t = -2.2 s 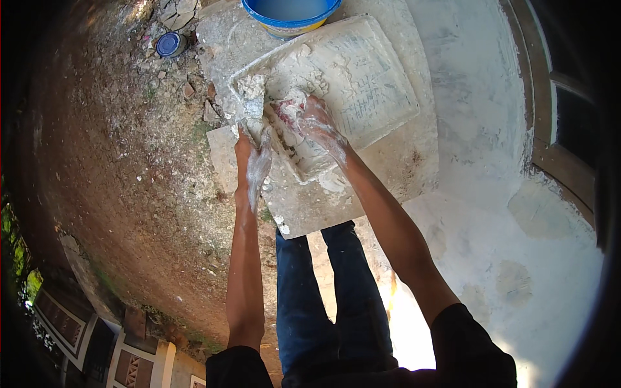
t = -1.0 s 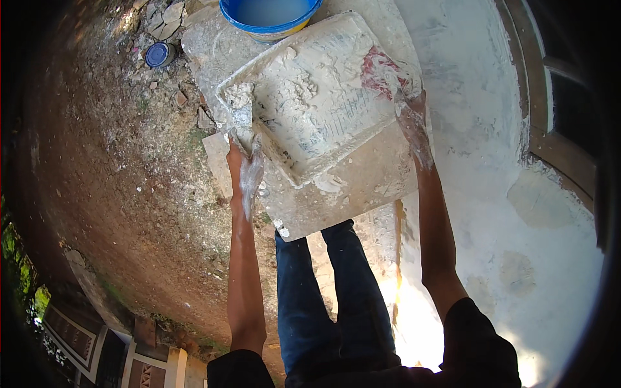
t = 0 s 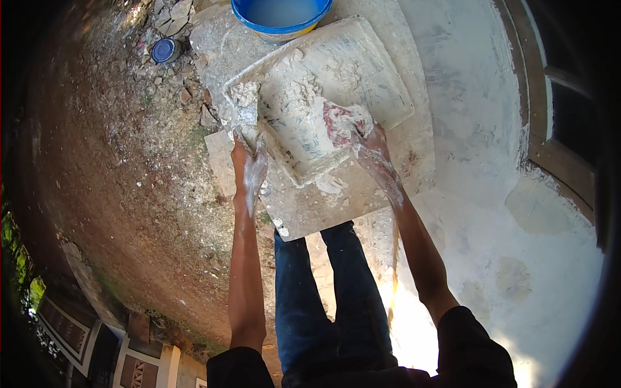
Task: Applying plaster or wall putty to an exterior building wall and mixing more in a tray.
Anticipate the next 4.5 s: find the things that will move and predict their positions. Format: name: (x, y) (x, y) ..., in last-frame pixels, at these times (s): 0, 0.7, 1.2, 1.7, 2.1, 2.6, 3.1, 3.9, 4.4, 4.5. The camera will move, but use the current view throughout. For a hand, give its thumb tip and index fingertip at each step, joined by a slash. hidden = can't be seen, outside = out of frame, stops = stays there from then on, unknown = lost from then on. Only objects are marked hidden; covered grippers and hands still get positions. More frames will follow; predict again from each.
red plastic scraper: (342, 123) (303, 143) (327, 122) (392, 87) (386, 101) (284, 125) (330, 99) (284, 108) (326, 111) (343, 106)
right hand: (355, 132)/(363, 121) (314, 146)/(313, 132) (340, 123)/(333, 107) (387, 112)/(396, 104) (385, 123)/(389, 118) (288, 136)/(286, 125) (322, 117)/(322, 104) (291, 117)/(292, 105) (327, 118)/(327, 109) (341, 112)/(341, 105)

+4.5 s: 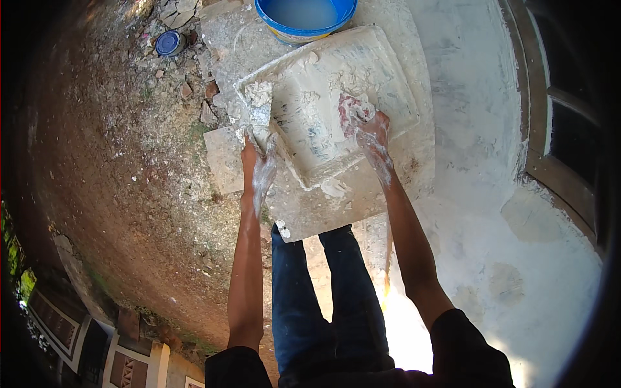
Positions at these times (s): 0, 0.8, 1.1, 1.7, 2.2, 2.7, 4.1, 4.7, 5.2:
red plastic scraper: (353, 112) (360, 96) (374, 91) (364, 95) (369, 94) (381, 89) (358, 73) (346, 81) (347, 78)
right hand: (351, 118)/(351, 110) (360, 99)/(361, 96) (366, 96)/(369, 98) (361, 100)/(365, 96) (361, 97)/(378, 91) (377, 93)/(391, 90) (353, 86)/(362, 83) (345, 88)/(355, 89) (347, 87)/(358, 86)

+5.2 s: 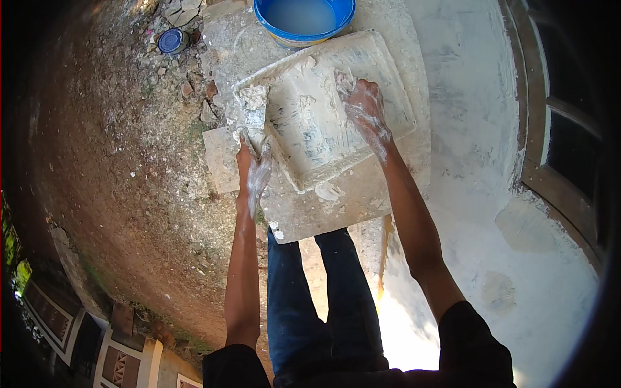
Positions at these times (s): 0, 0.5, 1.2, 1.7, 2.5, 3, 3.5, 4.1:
red plastic scraper: (344, 83) (350, 84) (349, 87) (352, 85) (337, 75) (337, 81) (348, 102) (348, 104)
right hand: (344, 92)/(354, 92) (346, 92)/(355, 89) (341, 96)/(354, 93) (344, 94)/(355, 98) (333, 81)/(343, 86) (333, 87)/(340, 91) (351, 105)/(357, 107) (359, 120)/(360, 111)

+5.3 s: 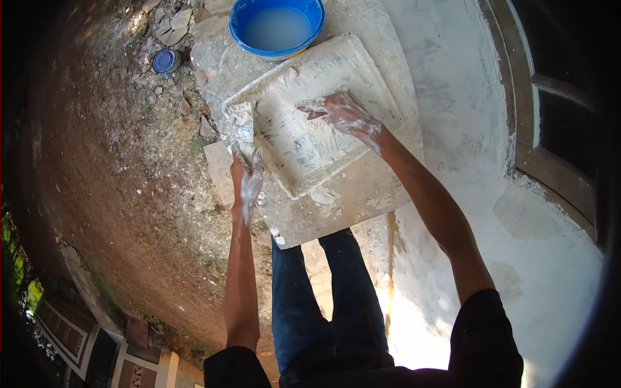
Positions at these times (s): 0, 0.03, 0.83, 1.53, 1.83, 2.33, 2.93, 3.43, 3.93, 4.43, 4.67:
red plastic scraper: (311, 108) (314, 114) (322, 72) (310, 69) (306, 74) (305, 84) (307, 83) (331, 91) (327, 123) (310, 120) (352, 112)
right hand: (328, 106)/(329, 100) (331, 111)/(332, 106) (328, 81)/(330, 77) (315, 76)/(318, 74) (316, 80)/(317, 79) (316, 88)/(322, 86) (324, 85)/(325, 83) (346, 101)/(343, 97) (339, 130)/(342, 128) (317, 136)/(321, 138) (347, 120)/(354, 126)

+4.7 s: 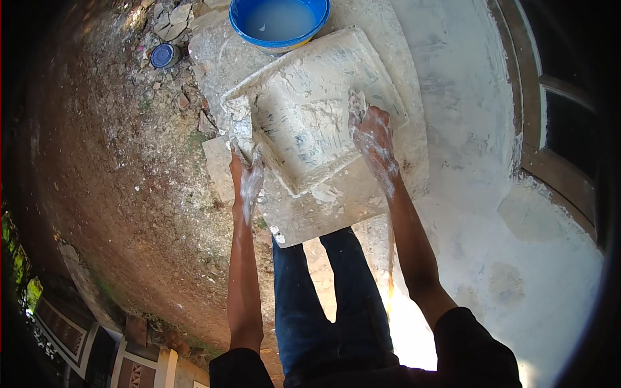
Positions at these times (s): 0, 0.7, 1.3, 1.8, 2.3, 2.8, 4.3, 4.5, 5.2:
red plastic scraper: (356, 107) (373, 108) (375, 108) (355, 113) (371, 107) (357, 108) (337, 120) stops
metal putty knife: (242, 123) (277, 132) (287, 136) (289, 138) (289, 137) (297, 137) (288, 139) (286, 160) (287, 149)
left hand: (259, 149)/(245, 141) (288, 161)/(278, 155) (299, 167)/(291, 159) (302, 167)/(291, 158) (301, 165)/(288, 155) (312, 171)/(301, 161) (305, 170)/(299, 163) (295, 162)/(308, 169) (310, 166)/(312, 174)
right hand: (351, 115)/(358, 122) (379, 107)/(379, 105) (376, 112)/(381, 108) (360, 120)/(372, 110) (379, 111)/(384, 105) (361, 110)/(370, 104) (336, 115)/(341, 112) (336, 114)/(345, 111) (333, 116)/(339, 114)

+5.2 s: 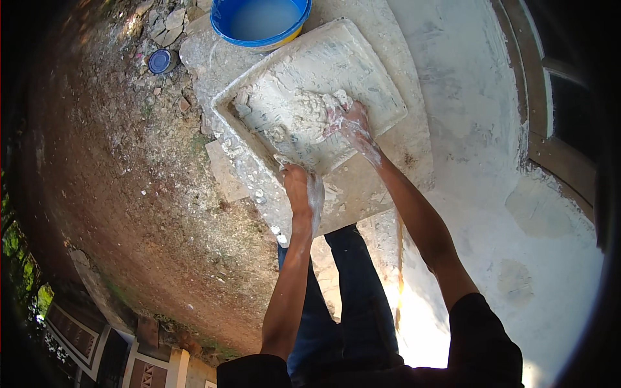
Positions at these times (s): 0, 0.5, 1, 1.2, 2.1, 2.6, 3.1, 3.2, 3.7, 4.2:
red plastic scraper: (335, 114) (337, 113) (333, 111) (341, 108) (323, 107) (358, 102) (330, 113) (332, 114) (366, 109) (385, 142)
metal putty knife: (281, 148) (274, 139) (303, 132) (274, 129) (293, 130) (272, 145) (299, 140) (301, 140) (277, 154) (307, 111)
left hand: (305, 165)/(308, 173) (301, 165)/(292, 163) (312, 164)/(301, 155) (290, 162)/(281, 155) (308, 153)/(301, 152) (294, 173)/(286, 175) (322, 171)/(312, 166) (322, 174)/(310, 168) (289, 192)/(283, 183) (310, 150)/(303, 139)
right hand: (329, 112)/(336, 109) (331, 108)/(333, 109) (329, 110)/(334, 106) (338, 106)/(343, 100) (317, 101)/(322, 99) (354, 96)/(355, 91) (327, 115)/(337, 104) (327, 112)/(336, 103) (368, 96)/(359, 92) (392, 143)/(389, 127)

